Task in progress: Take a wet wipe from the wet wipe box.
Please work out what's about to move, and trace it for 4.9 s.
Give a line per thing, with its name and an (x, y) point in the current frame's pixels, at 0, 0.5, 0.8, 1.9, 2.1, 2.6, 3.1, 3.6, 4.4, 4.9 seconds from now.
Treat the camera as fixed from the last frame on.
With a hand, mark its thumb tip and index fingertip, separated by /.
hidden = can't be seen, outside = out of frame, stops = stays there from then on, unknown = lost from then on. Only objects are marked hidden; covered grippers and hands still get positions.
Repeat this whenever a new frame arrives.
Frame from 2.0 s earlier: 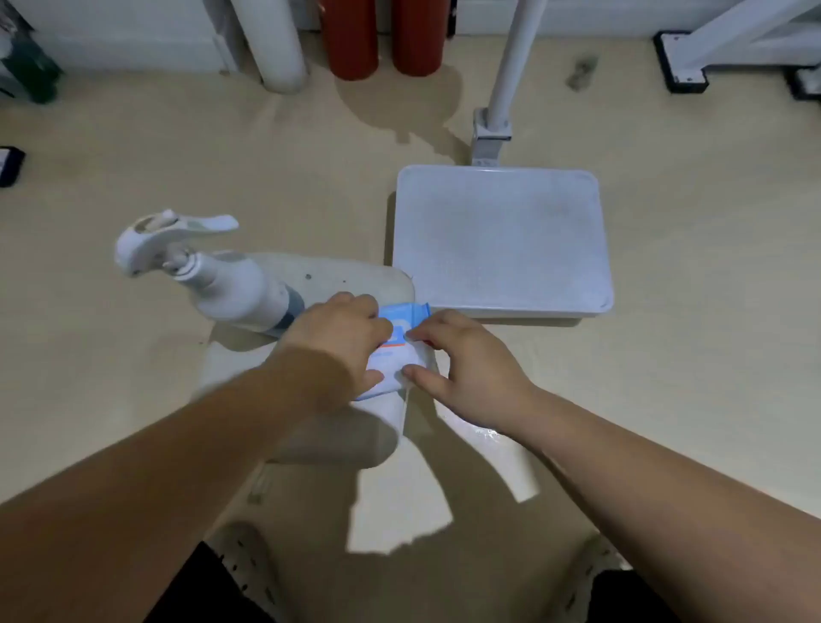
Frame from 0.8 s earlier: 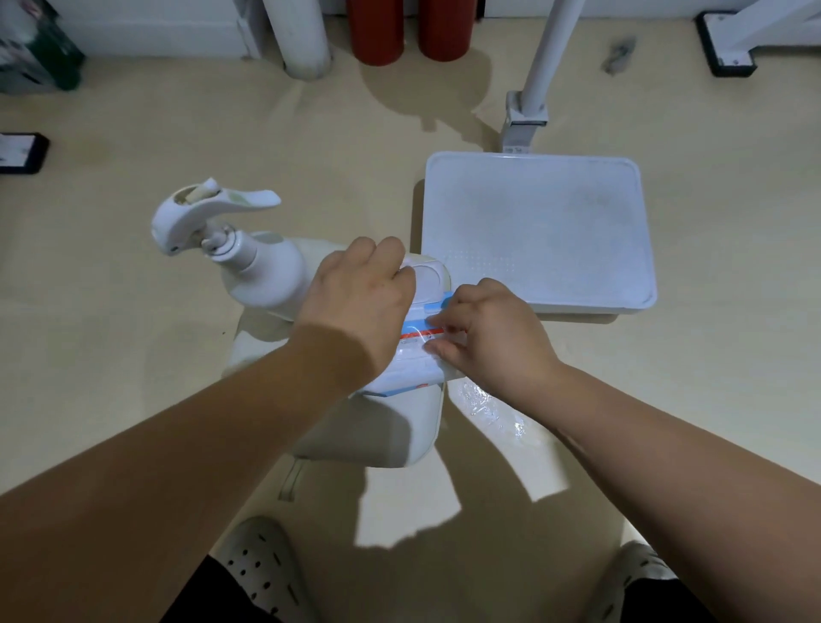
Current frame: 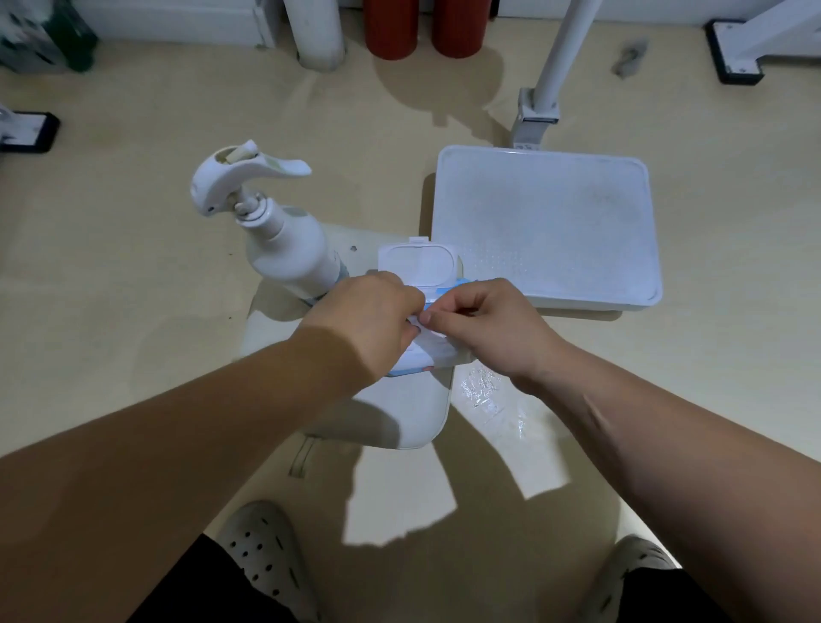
blue and white wet wipe pack with flip lid: (413, 331) (404, 332) (396, 333) (393, 334) (393, 334) (394, 335) (394, 335) (402, 333) (416, 331) (425, 319)
white wet wipe: hidden hidden hidden hidden hidden hidden (408, 322) (426, 301) (490, 232) (531, 266)
left hand: (415, 315)/(408, 313) (367, 348)/(373, 334) (372, 391)/(382, 330) (379, 386)/(390, 327) (378, 389)/(390, 322) (379, 405)/(392, 325) (381, 406)/(386, 332) (377, 408)/(390, 323) (380, 385)/(373, 359) (429, 359)/(460, 335)
right hand: (424, 315)/(425, 328) (432, 321)/(421, 324) (420, 325)/(413, 330) (412, 326)/(412, 330) (419, 333)/(416, 320) (414, 328)/(403, 314) (405, 330)/(416, 305) (438, 283)/(443, 295) (526, 200)/(525, 207) (556, 222)/(548, 230)

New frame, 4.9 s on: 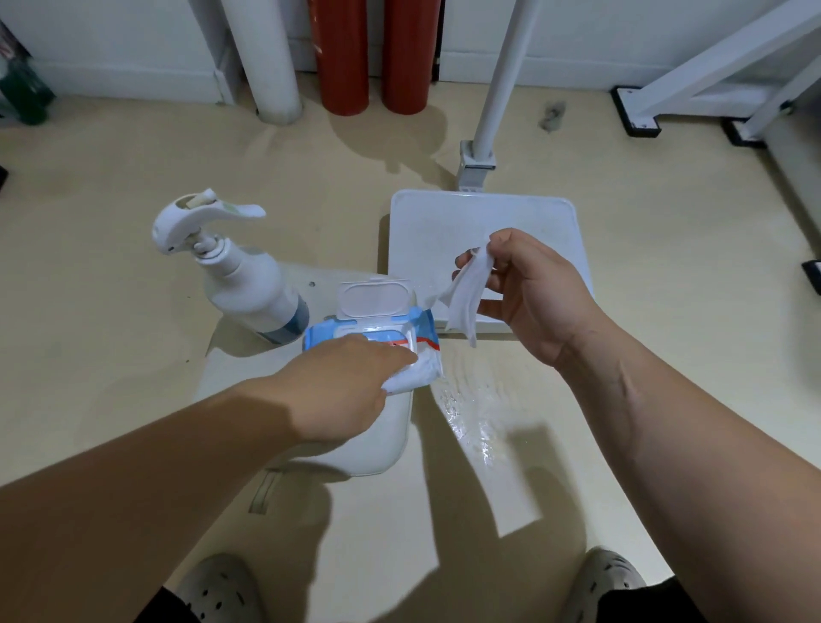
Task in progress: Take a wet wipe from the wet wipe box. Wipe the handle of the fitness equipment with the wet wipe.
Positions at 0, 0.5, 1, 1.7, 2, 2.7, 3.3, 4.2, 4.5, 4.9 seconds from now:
blue and white wet wipe pack with flip lid: (378, 344) (425, 367) stops
white wet wipe: (470, 290) (498, 228) hidden hidden hidden hidden hidden hidden hidden hidden
left hand: (385, 382)/(414, 358) (466, 208)/(475, 219) unknown
right hand: (487, 252)/(480, 259) (537, 191)/(546, 195) unknown

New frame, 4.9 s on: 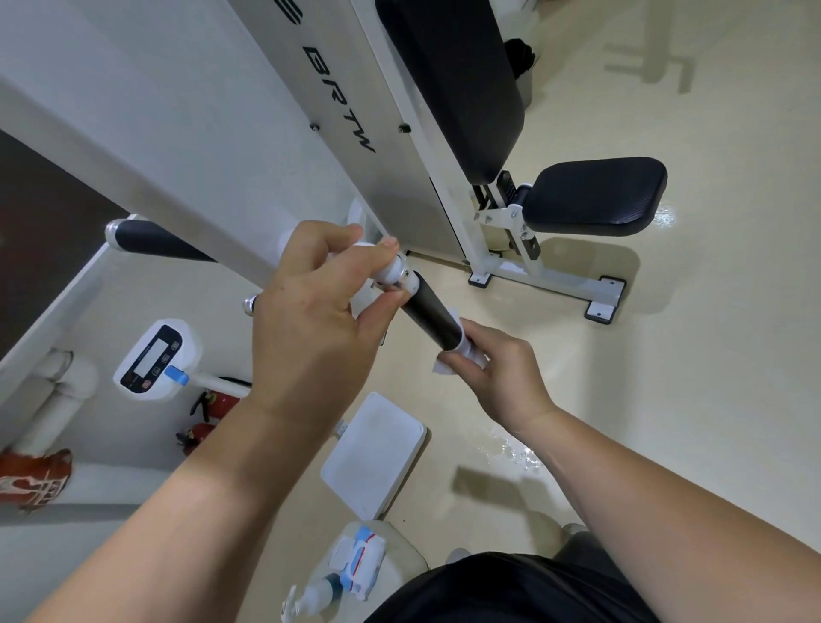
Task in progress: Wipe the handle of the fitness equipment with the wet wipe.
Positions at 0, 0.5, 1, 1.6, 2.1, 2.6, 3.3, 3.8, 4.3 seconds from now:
white wet wipe: (462, 352) (463, 346) (462, 356) (438, 325) (428, 318) (445, 323) (434, 368) (439, 339) (447, 342)
left hand: (394, 290)/(390, 249) (399, 280)/(393, 255) (399, 285)/(392, 255) (394, 285)/(390, 247) (322, 332)/(360, 243) (329, 332)/(366, 239) (337, 352)/(366, 265) (376, 331)/(378, 234) (398, 299)/(372, 241)
right hand: (446, 356)/(445, 346) (447, 353)/(447, 344) (447, 358)/(447, 351) (413, 322)/(411, 314) (397, 308)/(413, 322) (413, 311)/(439, 334) (416, 358)/(427, 292) (433, 316)/(421, 298) (439, 331)/(410, 302)

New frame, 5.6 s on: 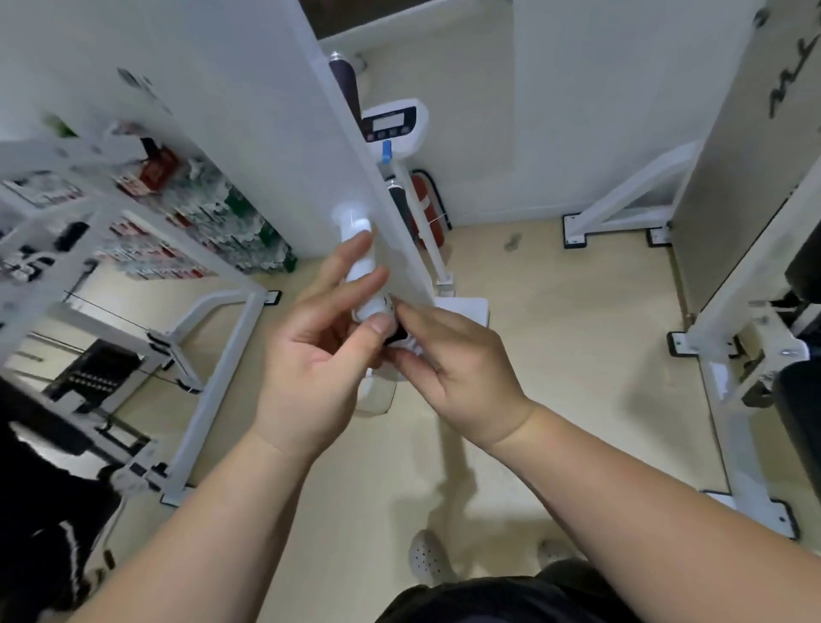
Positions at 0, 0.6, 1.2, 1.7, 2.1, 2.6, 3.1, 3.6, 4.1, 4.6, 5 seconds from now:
white wet wipe: (402, 347) (411, 369) (417, 374) (395, 363) (401, 361) (407, 353) (406, 358) (429, 398) (429, 400) (421, 405) (413, 376)
left hand: (384, 313)/(392, 271) (380, 322)/(384, 272) (380, 324)/(392, 271) (378, 328)/(386, 275) (373, 325)/(386, 272) (378, 325)/(380, 267) (381, 329)/(388, 278) (387, 320)/(397, 274) (385, 325)/(395, 277) (370, 343)/(388, 294) (362, 339)/(396, 283)
right hand: (395, 342)/(392, 295) (383, 369)/(386, 324) (400, 352)/(384, 315) (393, 335)/(370, 309) (386, 365)/(380, 344) (385, 353)/(374, 323) (384, 355)/(375, 322) (405, 405)/(435, 346) (423, 394)/(457, 356) (445, 391)/(449, 372) (408, 392)/(438, 342)

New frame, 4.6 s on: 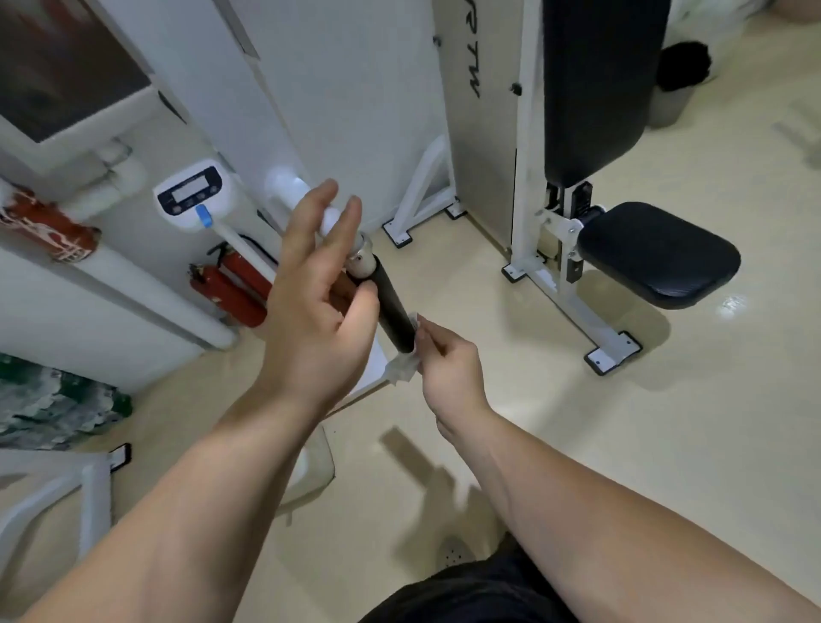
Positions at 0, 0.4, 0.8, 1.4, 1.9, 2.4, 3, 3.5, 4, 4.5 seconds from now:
white wet wipe: (405, 360) (394, 321) (405, 304) (351, 340) (358, 285) (382, 278) (365, 303) (377, 270) (374, 277) (370, 286)
left hand: (360, 283)/(371, 204) (352, 283)/(367, 202) (357, 292)/(379, 188) (342, 330)/(350, 334) (356, 271)/(363, 254) (394, 294)/(395, 289) (363, 289)/(375, 281) (381, 273)/(387, 278) (389, 280)/(396, 270) (383, 290)/(388, 293)
right hand: (419, 331)/(410, 320) (398, 337)/(398, 280) (382, 344)/(416, 259) (336, 394)/(355, 311) (344, 347)/(365, 283) (378, 336)/(389, 252) (348, 265)/(362, 225) (359, 256)/(358, 223) (359, 248)/(357, 220) (354, 253)/(344, 232)

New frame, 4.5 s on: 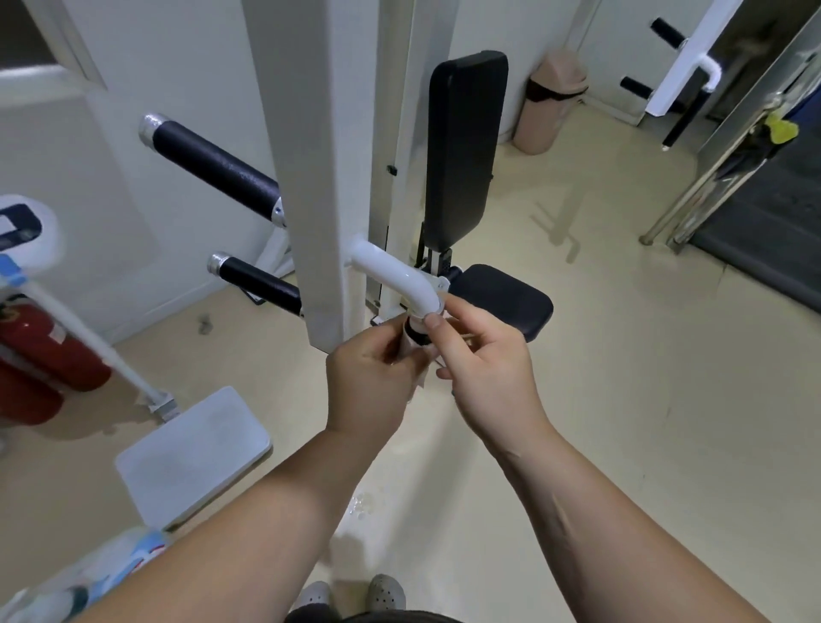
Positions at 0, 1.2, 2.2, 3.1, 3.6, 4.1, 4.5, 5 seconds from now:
white wet wipe: (413, 344) (224, 369) (285, 292) (285, 280) (262, 258) (313, 285) (259, 267) (263, 275)
left hand: (433, 347)/(429, 349) (215, 358)/(228, 372) (268, 294)/(286, 278) (277, 282)/(287, 282) (260, 262)/(275, 255) (304, 286)/(334, 272) (263, 279)/(280, 260) (267, 283)/(282, 265)
right hand: (428, 316)/(417, 298) (266, 381)/(269, 354) (289, 351)/(314, 305) (318, 350)/(330, 292) (335, 338)/(331, 285) (329, 341)/(329, 293) (315, 347)/(328, 312) (317, 353)/(320, 316)

